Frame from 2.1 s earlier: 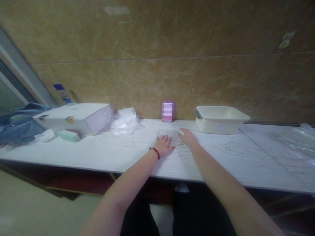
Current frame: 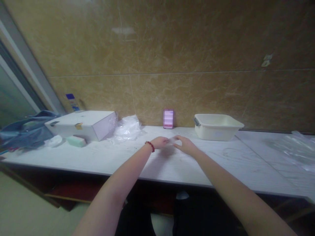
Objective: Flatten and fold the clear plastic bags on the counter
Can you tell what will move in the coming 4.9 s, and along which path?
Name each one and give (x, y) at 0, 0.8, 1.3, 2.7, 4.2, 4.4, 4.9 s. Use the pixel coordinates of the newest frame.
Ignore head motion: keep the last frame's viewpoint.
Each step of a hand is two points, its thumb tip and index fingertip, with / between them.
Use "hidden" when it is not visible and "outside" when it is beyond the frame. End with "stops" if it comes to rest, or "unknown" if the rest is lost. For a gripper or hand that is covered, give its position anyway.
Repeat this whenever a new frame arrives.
clear plastic bag: (169, 144) (167, 146) (167, 146) (170, 141) (170, 145) (169, 146) (170, 156)
left hand: (169, 142)/(169, 144) (163, 140)/(166, 140) (163, 145)/(166, 141) (165, 146)/(166, 137) (164, 149)/(165, 140) (163, 150)/(165, 140) (163, 157)/(164, 150)
right hand: (174, 145)/(173, 138) (172, 143)/(171, 146) (174, 144)/(171, 142) (174, 144)/(177, 136) (177, 142)/(174, 140) (181, 140)/(178, 138) (176, 143)/(176, 145)

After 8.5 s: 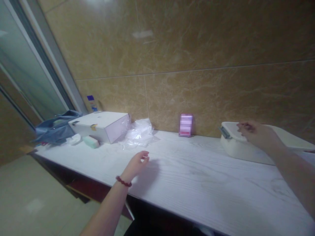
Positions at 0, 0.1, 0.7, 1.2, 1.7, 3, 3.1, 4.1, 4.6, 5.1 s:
clear plastic bag: hidden hidden (143, 133) (142, 131) (141, 132) (161, 155) (162, 156) (173, 155) (182, 148) (182, 136)
left hand: (148, 157)/(148, 153) (144, 151)/(145, 148) (139, 135)/(139, 132) (147, 135)/(143, 133) (139, 128)/(139, 130) (165, 134)/(162, 140) (163, 134)/(161, 140) (170, 140)/(167, 137) (171, 133)/(171, 133) (176, 132)/(173, 127)
right hand: (237, 129)/(237, 128) (233, 138)/(232, 136) (213, 171)/(211, 171) (213, 173)/(211, 172) (213, 173)/(210, 173) (173, 146)/(174, 139) (176, 146)/(176, 143) (188, 136)/(186, 137) (189, 129)/(188, 130) (193, 118)/(191, 119)

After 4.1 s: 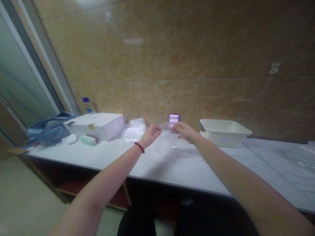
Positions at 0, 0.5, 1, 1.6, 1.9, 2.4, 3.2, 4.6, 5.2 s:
clear plastic bag: (163, 141) (170, 137) (170, 129) (173, 123) (172, 122) (173, 122) (170, 123) (171, 122) (172, 148)
left hand: (161, 131)/(159, 129) (162, 127)/(162, 127) (166, 127)/(163, 124) (166, 129)/(165, 125) (165, 119)/(165, 119) (169, 121)/(170, 115) (161, 113)/(164, 117) (164, 118)/(164, 119) (162, 157)/(164, 157)
right hand: (173, 126)/(172, 127) (174, 123)/(174, 124) (177, 116)/(176, 117) (179, 116)/(176, 116) (177, 115)/(175, 116) (177, 113)/(176, 115) (176, 126)/(176, 120) (178, 120)/(179, 120) (185, 159)/(182, 159)

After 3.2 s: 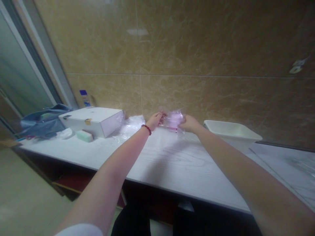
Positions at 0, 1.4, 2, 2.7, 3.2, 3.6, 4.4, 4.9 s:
clear plastic bag: (173, 123) (174, 123) (173, 151) (180, 151) (177, 152) (176, 153) stops
left hand: (163, 111)/(166, 116) (166, 118)/(166, 118) (161, 160)/(164, 160) (183, 161)/(181, 150) (177, 144)/(177, 145) (177, 143)/(178, 148) (174, 151)/(175, 149) (174, 151)/(175, 149)
right hand: (179, 127)/(179, 120) (181, 121)/(182, 120) (187, 164)/(183, 163) (191, 149)/(191, 149) (184, 151)/(184, 147) (181, 152)/(180, 149) (184, 153)/(183, 151) (181, 155)/(180, 150)

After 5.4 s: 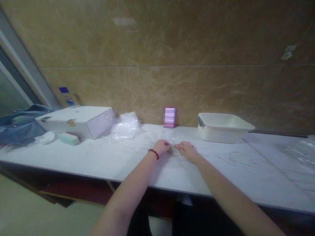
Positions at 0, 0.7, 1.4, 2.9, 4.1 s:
clear plastic bag: (171, 151) (170, 151) (164, 150) stops
left hand: (168, 148)/(170, 145) (164, 147)/(165, 145) (147, 138)/(145, 138) (152, 144)/(153, 138) (154, 142)/(155, 141)
right hand: (177, 147)/(175, 147) (176, 152)/(175, 146) (165, 137)/(163, 135) (158, 139)/(156, 139) (164, 142)/(160, 143)

